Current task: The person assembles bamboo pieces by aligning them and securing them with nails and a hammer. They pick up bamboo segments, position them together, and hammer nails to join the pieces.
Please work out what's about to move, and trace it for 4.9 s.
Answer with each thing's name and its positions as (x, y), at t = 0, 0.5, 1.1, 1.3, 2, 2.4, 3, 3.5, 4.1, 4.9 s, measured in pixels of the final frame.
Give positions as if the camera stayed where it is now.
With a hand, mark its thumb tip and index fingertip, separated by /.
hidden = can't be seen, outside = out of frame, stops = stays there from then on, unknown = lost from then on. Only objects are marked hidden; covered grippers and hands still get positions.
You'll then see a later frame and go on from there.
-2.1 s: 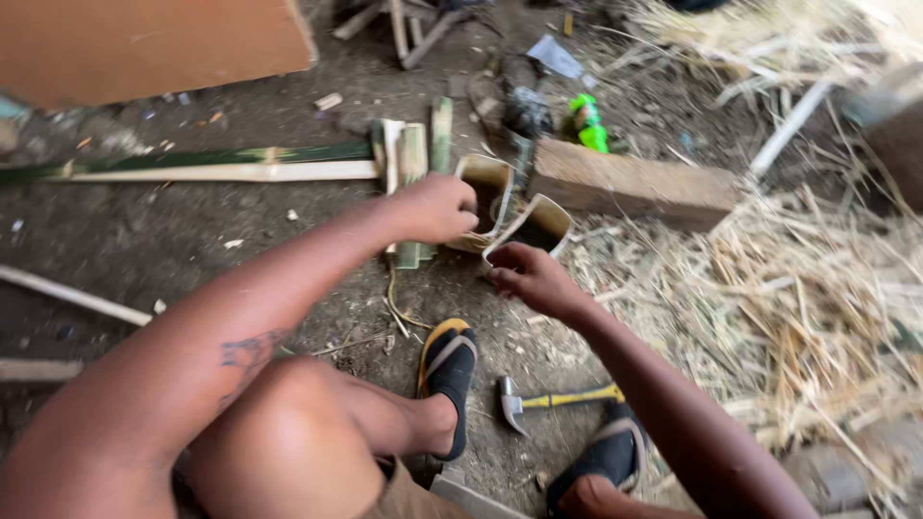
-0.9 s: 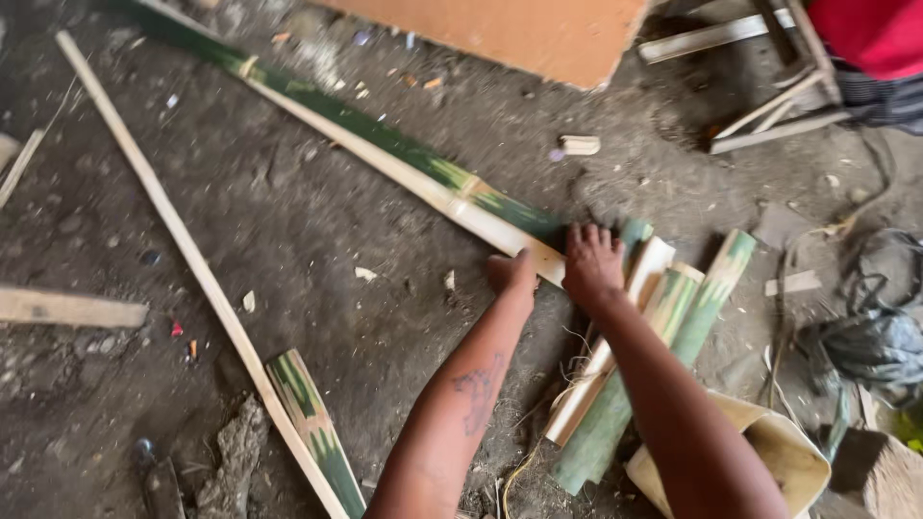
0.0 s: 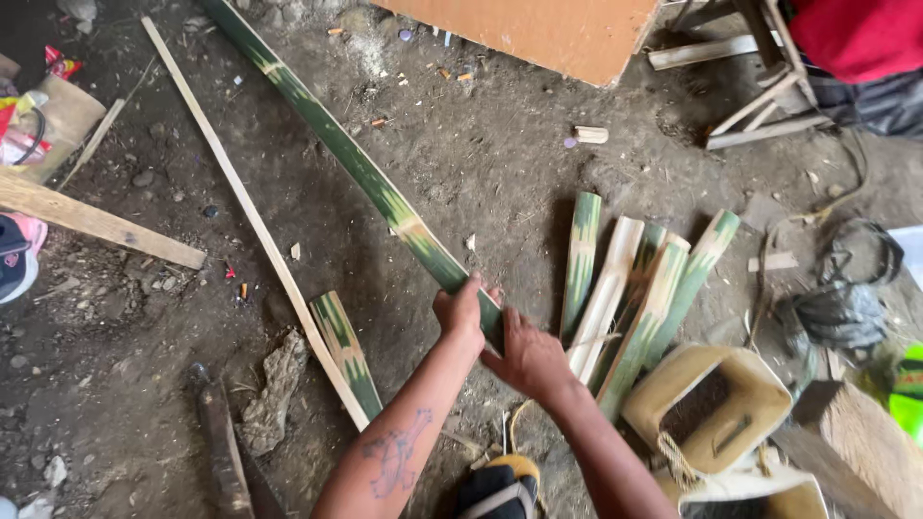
long green bamboo slat: (361, 166) (460, 330) (517, 387) (483, 367) (421, 287) (449, 297) (437, 284) stops
long pale bamboo slat: (369, 161) (466, 294) (506, 345) (485, 345) (426, 270) (438, 279) stops
short green bamboo piece with pale striped end: (643, 324) (643, 324) (643, 324) (643, 324) (643, 324) (643, 324) (603, 298) (709, 457) (661, 466) (573, 271)
left hand: (477, 274)/(473, 278) (479, 284)/(480, 284) (520, 399)/(553, 385) (507, 402)/(517, 398) (509, 381)/(514, 369) (609, 415)/(604, 346) (568, 381)/(553, 350) (589, 495)/(597, 460) (625, 413)/(630, 431) (607, 379)/(613, 338)
right hand: (486, 342)/(515, 302) outside outside outside outside/(629, 482) (601, 499)/(626, 473) (629, 329)/(612, 329) (683, 466)/(701, 451) (656, 451)/(688, 461) (647, 342)/(665, 344)

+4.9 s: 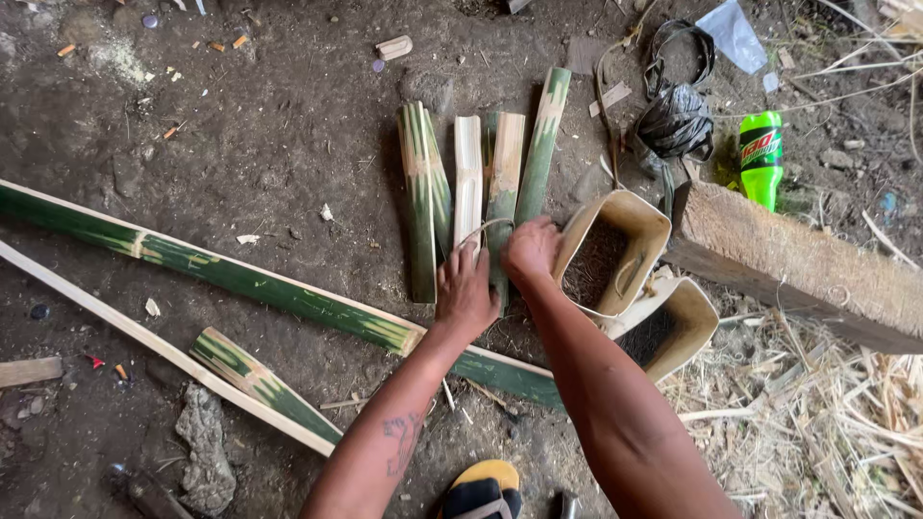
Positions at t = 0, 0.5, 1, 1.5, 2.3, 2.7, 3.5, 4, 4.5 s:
long green bamboo slat: (267, 290) (267, 290) (267, 290) (291, 327) (299, 355) (327, 376) (347, 376) (341, 370) (340, 373)
short green bamboo piece: (541, 151) (553, 236) (750, 441) outside outside outside outside outside outside
left hand: (493, 293)/(481, 252) (529, 263)/(538, 267) (754, 421)/(721, 427) (599, 438)/(617, 427) outside outside outside outside outside
right hand: (519, 238)/(537, 231) (529, 355)/(516, 336) outside outside outside outside outside outside (637, 338)/(638, 337)

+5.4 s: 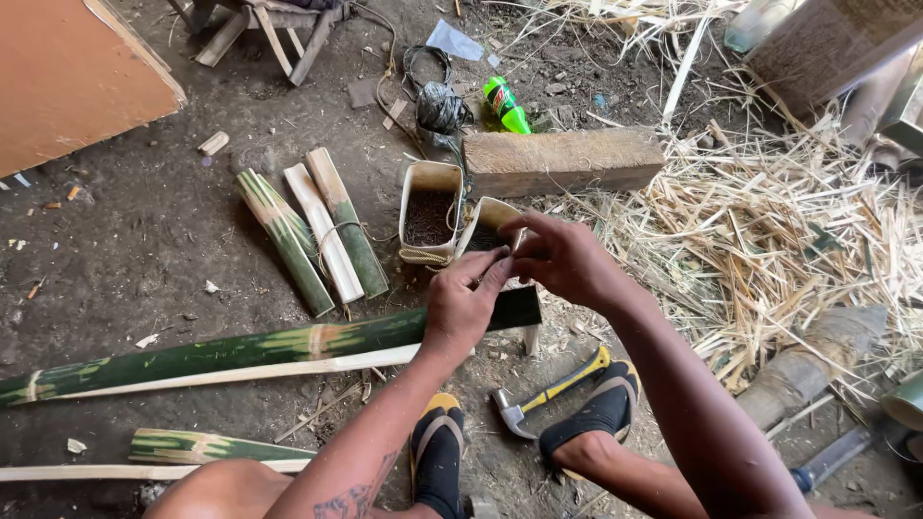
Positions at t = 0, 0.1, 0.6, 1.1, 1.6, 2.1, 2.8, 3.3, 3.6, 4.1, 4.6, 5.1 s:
long green bamboo slat: (245, 350) (245, 350) (232, 370) (231, 364) (237, 361) (227, 366) (234, 363) stops
claw hammer with yellow and black handle: (551, 392) (551, 392) (539, 403) (592, 419) (601, 393) (590, 383) (568, 397) (557, 402) (543, 418) (581, 424) (555, 453) (533, 429)
small metal nail: (512, 255) (509, 256) (500, 285) (512, 286) (530, 289) (529, 291) (528, 294) (527, 292) (527, 294) hidden hidden hidden
left hand: (508, 262)/(503, 248) (506, 260)/(502, 249) (500, 278)/(496, 271) (515, 289)/(509, 284) (529, 300)/(527, 285) (531, 298)/(526, 281) (527, 300)/(528, 288) (527, 300)/(527, 291) (528, 304)/(526, 298) (536, 340)/(524, 274) (533, 339)/(527, 279) (535, 337)/(527, 287)
right hand: (511, 268)/(503, 234) (507, 270)/(506, 237) (550, 389)/(534, 368) (622, 442)/(608, 413) (626, 432)/(630, 385) (633, 426)/(650, 427) (619, 416)/(649, 426) (608, 413)/(637, 430) (616, 429)/(644, 432) (648, 432)/(672, 442) (626, 411)/(656, 424) (615, 411)/(648, 417)

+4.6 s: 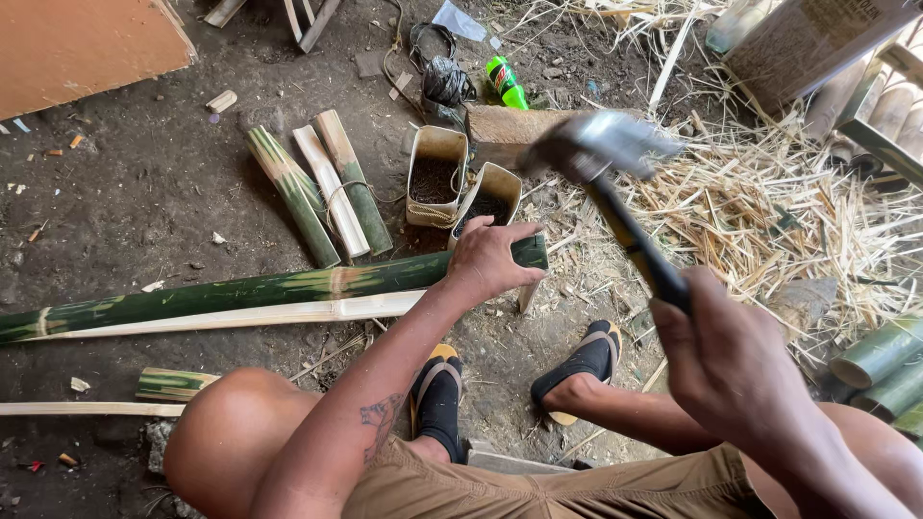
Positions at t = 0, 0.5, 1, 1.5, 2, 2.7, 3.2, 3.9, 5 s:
long green bamboo slat: (257, 293) (255, 289) (253, 290) (251, 287) (249, 286) (250, 286) (245, 284) (244, 234) (245, 295)
claw hammer with yellow and black handle: (635, 238) (592, 266) (598, 263) (610, 254) (627, 251) (580, 257) (568, 274) (554, 256) (552, 313)
left hand: (541, 279)/(536, 226) (543, 277)/(535, 234) (546, 277)/(523, 259) (549, 281)/(517, 261) (551, 279)/(507, 260) (543, 284)/(509, 254) (526, 238)/(508, 266) (521, 224)/(498, 253) (512, 236)/(511, 227)
right hand: (645, 298)/(667, 313) (625, 318)/(653, 324) (626, 318)/(645, 330) (643, 313)/(662, 326) (651, 315)/(660, 319) (620, 314)/(645, 320) (570, 315)/(584, 320) (476, 211)/(476, 217) (560, 341)/(576, 326)

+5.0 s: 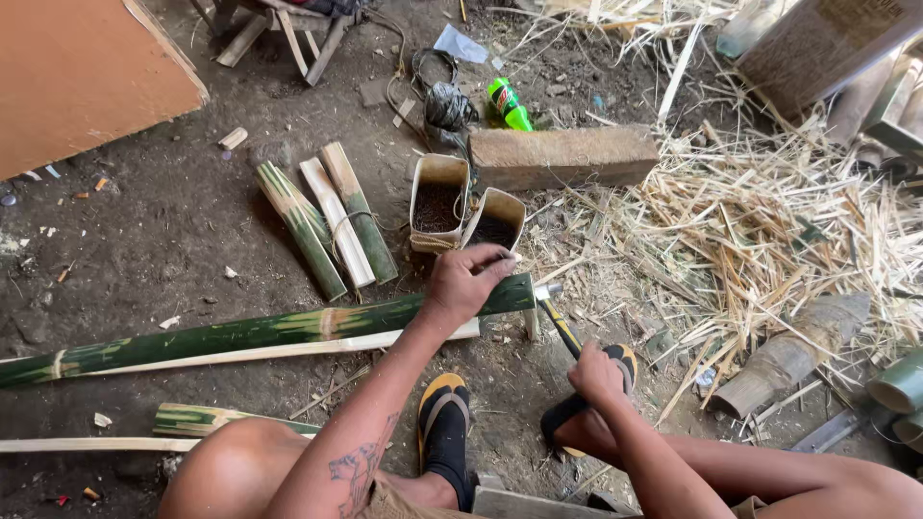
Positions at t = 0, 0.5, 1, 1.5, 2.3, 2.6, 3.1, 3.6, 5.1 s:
claw hammer with yellow and black handle: (564, 332) (598, 302) (593, 328) (587, 326) (585, 321) (586, 342) (588, 319) (614, 325) (590, 333)
small metal nail: (512, 259) (531, 268) (535, 280) (533, 274) hidden hidden hidden hidden hidden
left hand: (512, 265)/(512, 255) (531, 279)/(531, 262) (538, 286)/(535, 284) (531, 277)/(531, 281) (537, 296)/(532, 253) (537, 298)/(526, 274) (540, 296)/(526, 253) (540, 308)/(527, 279) (539, 309)/(526, 282)
right hand: (573, 360)/(590, 344) (615, 360)/(610, 369) (635, 394)/(655, 391) (632, 386)/(657, 390) (619, 375)/(644, 386) (627, 387)/(650, 384) (631, 369)/(657, 384) (659, 393)/(667, 393) (631, 378)/(648, 373)

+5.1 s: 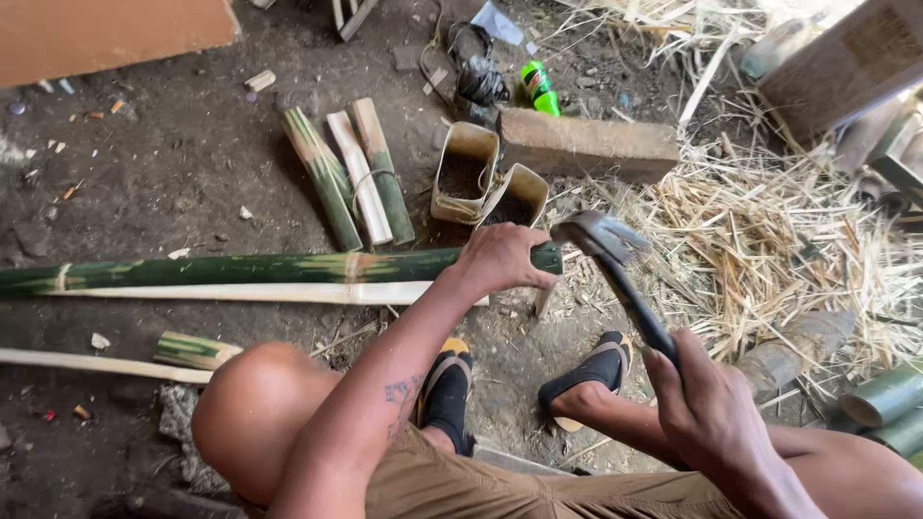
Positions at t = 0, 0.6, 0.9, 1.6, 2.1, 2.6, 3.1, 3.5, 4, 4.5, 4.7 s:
long green bamboo slat: (271, 268) (258, 271) (254, 253) (240, 226) (239, 227) (246, 226) (255, 226) (254, 227) (273, 255) stops
claw hammer with yellow and black handle: (626, 291) (575, 299) (577, 335) stops
small rusty nails: hidden hidden hidden hidden hidden hidden hidden (441, 132) (490, 181) (500, 193) (537, 209)
left hand: (556, 282)/(544, 255) (549, 244)/(540, 243) (546, 238)/(533, 265) (522, 194)/(525, 197) (516, 195)/(520, 200) (509, 186)/(514, 188) (513, 190)/(518, 195) (477, 161)/(480, 153) (488, 163)/(490, 169) (501, 197)/(509, 203) (532, 217)/(532, 209)
right hand: (646, 347)/(661, 346) (583, 324)/(597, 328) (549, 220)/(554, 218) (425, 181)/(436, 187) (446, 170)/(437, 173) (443, 181)/(437, 181) (436, 185)/(433, 189) (451, 132)/(448, 137) (503, 185)/(501, 189) (542, 213)/(537, 205) (544, 208)/(541, 206)

